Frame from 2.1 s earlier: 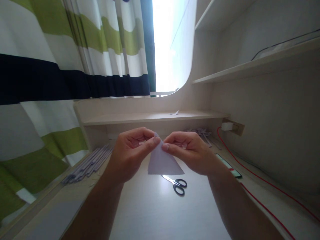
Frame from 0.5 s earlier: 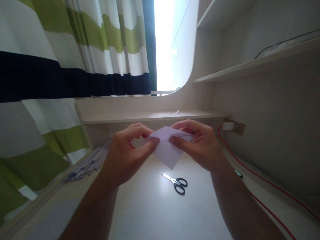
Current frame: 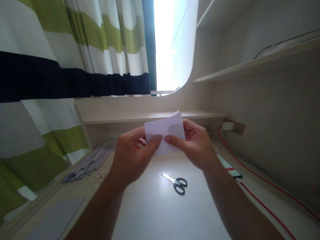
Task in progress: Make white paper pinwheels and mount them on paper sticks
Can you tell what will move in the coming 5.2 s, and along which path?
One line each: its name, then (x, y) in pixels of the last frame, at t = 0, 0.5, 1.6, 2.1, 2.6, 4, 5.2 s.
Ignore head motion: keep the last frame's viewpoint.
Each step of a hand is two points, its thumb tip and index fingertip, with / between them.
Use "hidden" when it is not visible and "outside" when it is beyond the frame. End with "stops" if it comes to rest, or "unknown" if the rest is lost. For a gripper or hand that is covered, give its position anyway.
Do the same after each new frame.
white paper square: (164, 132) (158, 141) (161, 126) (168, 134) (165, 135) (174, 133) (174, 130)
left hand: (162, 137)/(164, 133) (153, 130)/(154, 135) (160, 134)/(159, 132) (159, 134)/(165, 133) (157, 130)/(164, 126) (164, 136)/(165, 143) (168, 140)/(167, 141)
right hand: (164, 141)/(168, 126) (171, 140)/(159, 135) (167, 145)/(160, 128) (177, 125)/(169, 139) (172, 132)/(171, 139) (177, 121)/(177, 132) (175, 125)/(184, 132)

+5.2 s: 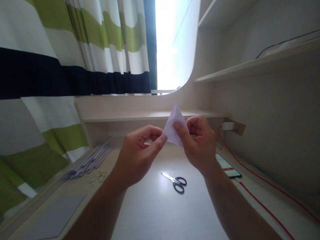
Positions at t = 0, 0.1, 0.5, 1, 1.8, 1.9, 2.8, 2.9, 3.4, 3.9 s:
white paper square: (174, 129) (174, 130) (178, 134) (182, 130) (175, 143) (172, 146) (166, 145) (166, 145) (165, 143) (165, 139)
left hand: (169, 138)/(167, 140) (167, 138)/(166, 141) (169, 141)/(168, 140) (170, 138)/(170, 139) (167, 141)/(168, 142) (166, 141)/(166, 144) (162, 135)/(163, 141) (162, 135)/(163, 141) (163, 135)/(163, 141) (159, 132)/(161, 134)
right hand: (175, 124)/(185, 131) (176, 124)/(182, 133) (178, 125)/(175, 136) (180, 122)/(179, 131) (178, 134)/(180, 119) (178, 141)/(178, 131) (173, 140)/(177, 139) (173, 140)/(177, 139) (172, 138)/(172, 137) (172, 139)/(176, 135)

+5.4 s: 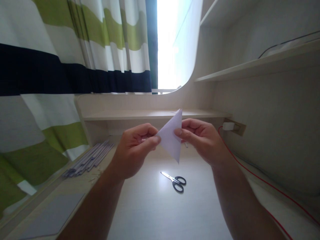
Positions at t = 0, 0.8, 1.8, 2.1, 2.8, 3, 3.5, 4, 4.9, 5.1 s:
white paper square: (171, 136) (157, 118) (155, 118) (168, 130) (172, 135) (174, 135) (173, 149) (168, 170) (167, 169) (165, 168)
left hand: (160, 137)/(159, 145) (146, 122)/(148, 126) (145, 123)/(145, 127) (157, 131)/(158, 137) (161, 134)/(161, 140) (163, 136)/(163, 142) (164, 149)/(160, 154) (162, 173)/(160, 176) (163, 173)/(161, 176) (161, 171)/(159, 174)
right hand: (174, 133)/(173, 129) (168, 144)/(169, 141) (173, 138)/(173, 136) (173, 133)/(173, 137) (177, 129)/(175, 132) (179, 126)/(177, 129) (189, 124)/(184, 131) (169, 170)/(170, 175) (169, 174)/(171, 181) (168, 174)/(172, 181)

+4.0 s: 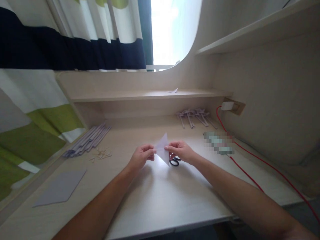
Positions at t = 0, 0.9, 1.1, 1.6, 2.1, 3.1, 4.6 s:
white paper square: (163, 149) (163, 148) (161, 146) (157, 144) (164, 151) (167, 160) (162, 154)
left hand: (158, 151)/(155, 154) (158, 151)/(157, 154) (156, 149)/(155, 152) (152, 147)/(150, 149) (160, 155)/(158, 159) (161, 161)/(158, 165) (156, 150)/(156, 153)
right hand: (164, 148)/(165, 153) (164, 152)/(167, 158) (164, 152)/(167, 158) (163, 157)/(164, 159) (165, 149)/(166, 154) (171, 145)/(171, 148) (166, 152)/(168, 155)

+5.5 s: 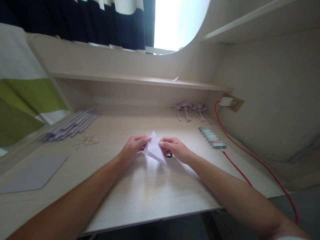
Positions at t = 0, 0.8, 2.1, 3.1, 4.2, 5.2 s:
white paper square: (155, 148) (157, 146) (159, 139) (161, 141) (155, 138) (150, 70)
left hand: (153, 138)/(150, 147) (152, 139)/(149, 147) (152, 143)/(147, 149) (156, 145)/(159, 140) (151, 139)/(152, 138) (140, 70)/(139, 82)
right hand: (158, 144)/(161, 149) (160, 142)/(163, 146) (161, 136)/(159, 140) (161, 140)/(161, 142) (162, 143)/(160, 144) (165, 149)/(168, 147)

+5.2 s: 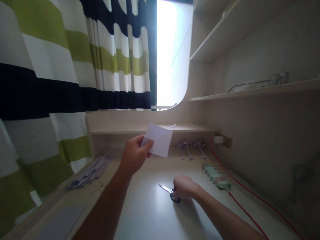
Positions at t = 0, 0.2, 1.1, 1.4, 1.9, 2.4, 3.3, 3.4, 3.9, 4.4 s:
white paper square: (158, 141) (153, 137) (144, 133) (145, 133) (144, 134) (146, 134) stops
black-handled scissors: (171, 192) (170, 190) (178, 145) (178, 158) (175, 159) (172, 159) stops
left hand: (154, 142)/(153, 146) (148, 138)/(148, 143) (140, 135)/(139, 145) (141, 136)/(139, 148) (141, 137)/(138, 149) (142, 137)/(141, 148) stops
right hand: (173, 192)/(175, 189) (173, 193)/(176, 191) (179, 153)/(179, 156) (178, 167)/(181, 170) (173, 168)/(176, 171) (171, 168)/(175, 171) (170, 166)/(174, 172) stops

